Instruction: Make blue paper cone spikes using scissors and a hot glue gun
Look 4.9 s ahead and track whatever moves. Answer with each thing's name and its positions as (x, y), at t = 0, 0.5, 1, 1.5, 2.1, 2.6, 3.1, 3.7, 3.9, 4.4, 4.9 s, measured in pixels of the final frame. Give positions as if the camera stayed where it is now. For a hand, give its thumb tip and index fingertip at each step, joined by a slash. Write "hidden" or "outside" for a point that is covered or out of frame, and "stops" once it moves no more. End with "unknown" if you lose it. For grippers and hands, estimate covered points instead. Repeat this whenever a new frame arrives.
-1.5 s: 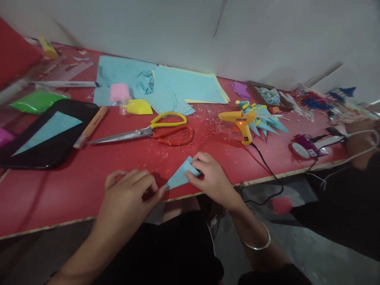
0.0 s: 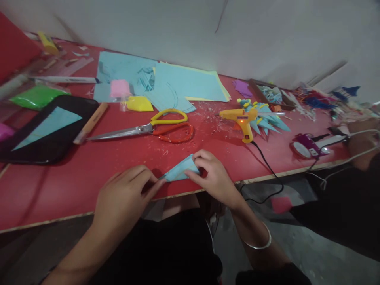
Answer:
right hand: (186, 170)/(199, 177) (188, 168)/(199, 175) (189, 165)/(195, 175) (189, 162)/(194, 172) (190, 160)/(193, 169) (182, 171)/(180, 166) (179, 175)/(178, 162) (179, 170)/(182, 176) (179, 170)/(182, 176) (181, 166)/(188, 169) (190, 165)/(187, 155)

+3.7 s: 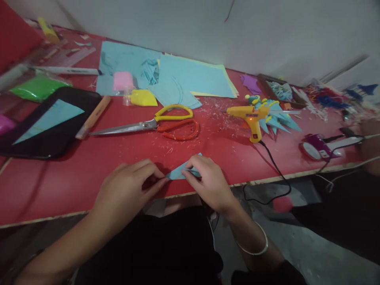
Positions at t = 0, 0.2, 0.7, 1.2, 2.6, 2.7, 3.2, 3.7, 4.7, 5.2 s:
light blue folded paper cone: (182, 170) (183, 170) (184, 170) (189, 168) (187, 170) (186, 168) (186, 168) (188, 164) (179, 160) (179, 160)
yellow hot glue gun: (250, 117) (250, 117) (250, 117) (250, 117) (250, 117) (250, 117) (250, 117) (247, 116) (207, 155) (205, 157)
left hand: (166, 178)/(158, 183) (164, 177)/(155, 185) (161, 174)/(163, 175) (162, 199)/(181, 180) (151, 193)/(160, 166) (155, 188)/(165, 162) (174, 202)/(189, 177) (178, 194)/(190, 170) (170, 173)/(183, 157) (170, 174)/(183, 157)
right hand: (184, 169)/(187, 175) (184, 168)/(186, 174) (186, 165)/(192, 168) (195, 164)/(192, 153) (196, 177)/(197, 152) (192, 175)/(191, 147) (207, 164)/(197, 172) (247, 130)/(254, 121) (207, 171)/(216, 156) (205, 171)/(212, 161)

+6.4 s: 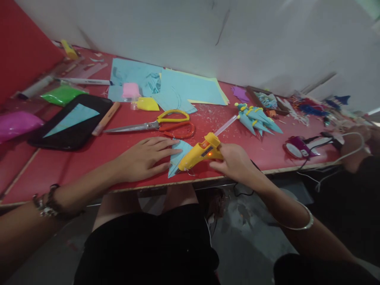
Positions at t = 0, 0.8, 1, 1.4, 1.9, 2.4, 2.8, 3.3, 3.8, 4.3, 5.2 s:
yellow hot glue gun: (203, 151) (213, 148) (216, 147) (222, 145) (228, 142) (242, 123) (238, 127) stops
left hand: (170, 165)/(181, 153) (170, 164)/(181, 153) (171, 165)/(181, 153) (171, 165)/(181, 154) (171, 165)/(181, 153) (170, 165)/(180, 153) (169, 160)/(177, 151) (158, 152)/(172, 146) (157, 151)/(171, 140) (153, 146)/(171, 141) (158, 149)/(169, 148)
right hand: (212, 159)/(213, 156) (221, 157)/(223, 155) (224, 156)/(225, 154) (229, 154)/(228, 151) (234, 152)/(235, 150) (238, 132)/(240, 131) (238, 143)/(244, 136) (195, 155)/(187, 142) (183, 151)/(185, 145) (180, 150)/(185, 142) (184, 161)/(173, 158)

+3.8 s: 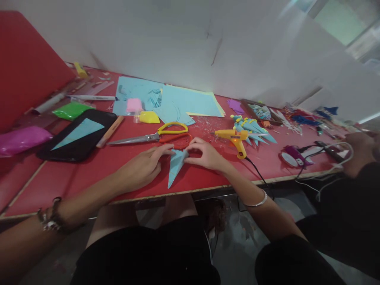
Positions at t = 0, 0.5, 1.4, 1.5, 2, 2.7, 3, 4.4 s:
left hand: (158, 162)/(172, 151) (154, 157)/(171, 152) (159, 159)/(169, 159) stops
right hand: (183, 161)/(184, 155) (180, 161)/(184, 153) (184, 172)/(173, 168) (185, 174)/(173, 170) (185, 177)/(171, 178) (184, 181)/(170, 184) (180, 182)/(171, 181) (167, 184)/(171, 182)

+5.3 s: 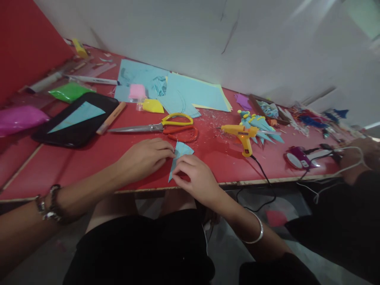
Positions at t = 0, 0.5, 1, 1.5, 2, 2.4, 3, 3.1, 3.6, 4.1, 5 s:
light blue folded paper cone: (180, 156) (181, 157) (180, 158) (180, 159) (175, 162) (190, 109) (162, 112) (165, 126) stops
left hand: (164, 155)/(173, 159) (165, 155)/(172, 160) (165, 155)/(174, 160) (164, 154)/(174, 158) (157, 140)/(165, 135) (158, 124)/(163, 119) (168, 116)/(167, 123) (168, 117)/(169, 122) (153, 95)/(161, 105) (154, 98)/(156, 104) (156, 100)/(154, 108)
right hand: (174, 174)/(174, 179) (180, 181)/(171, 178) (183, 188)/(171, 183) (184, 177)/(174, 169) (181, 162)/(179, 142) (202, 114)/(209, 100) (170, 119)/(169, 110) (166, 122)/(166, 116) (163, 117)/(164, 127) (162, 120)/(165, 130) (164, 120)/(171, 131)

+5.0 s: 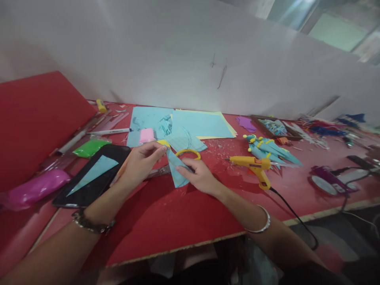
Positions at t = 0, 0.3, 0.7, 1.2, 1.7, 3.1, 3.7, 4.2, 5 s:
light blue folded paper cone: (178, 170) (178, 172) (178, 172) (177, 171) (177, 172) (175, 173) (182, 164) (178, 155) (132, 138)
left hand: (166, 148)/(165, 154) (162, 147)/(164, 152) (164, 147)/(165, 152) (164, 145)/(160, 155) (165, 148)/(157, 164) (164, 142)/(160, 164) (159, 140)/(151, 152) (157, 138)/(157, 155) (145, 135)/(142, 159)
right hand: (175, 167)/(183, 175) (175, 169)/(176, 174) (174, 170)/(176, 175) (175, 169)/(184, 176) (175, 170)/(183, 177) (174, 171)/(174, 176) (179, 161)/(179, 169) (178, 162)/(183, 165) (185, 166)/(177, 163)

